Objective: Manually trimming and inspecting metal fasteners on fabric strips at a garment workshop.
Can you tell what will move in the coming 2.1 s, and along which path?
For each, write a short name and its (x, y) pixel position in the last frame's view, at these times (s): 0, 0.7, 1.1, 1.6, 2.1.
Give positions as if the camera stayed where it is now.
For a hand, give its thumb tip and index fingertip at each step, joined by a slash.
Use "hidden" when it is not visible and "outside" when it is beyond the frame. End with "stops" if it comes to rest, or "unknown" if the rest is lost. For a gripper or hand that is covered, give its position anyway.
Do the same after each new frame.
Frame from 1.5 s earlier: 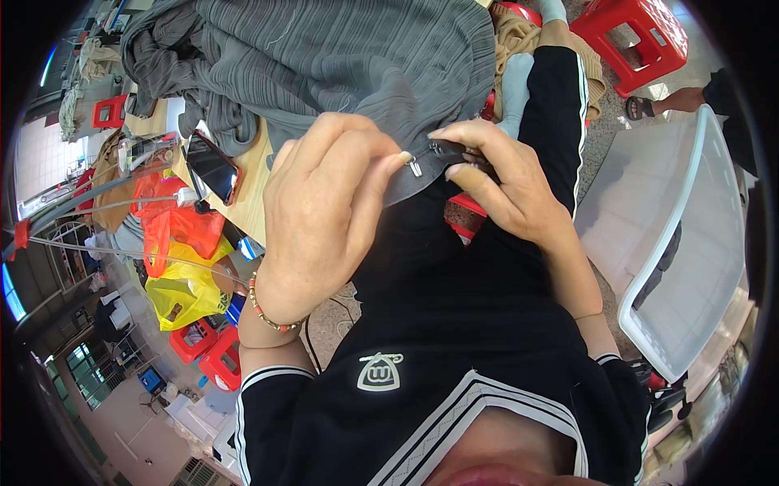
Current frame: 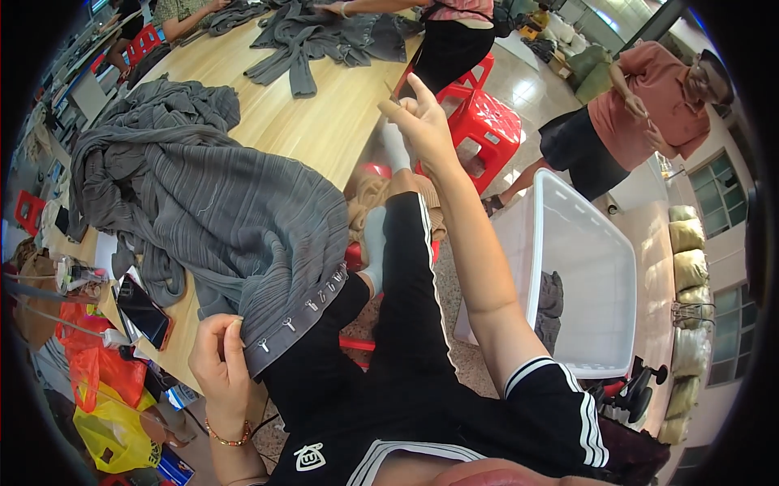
gray pleated garment with metal hooks: (243, 225) (230, 227) (228, 228) (213, 241) (216, 219)
small thread snips: (397, 92) (381, 117) (384, 143) (388, 214) (394, 230)
left hand: (232, 327)/(235, 323) (248, 329)/(251, 328) (251, 326)/(253, 323) (182, 245)/(184, 237) (60, 148)/(64, 153)
right hand: (384, 108)/(412, 79) (365, 132)/(385, 95) (362, 154)/(353, 132) (384, 215)/(373, 216) (386, 230)/(379, 233)

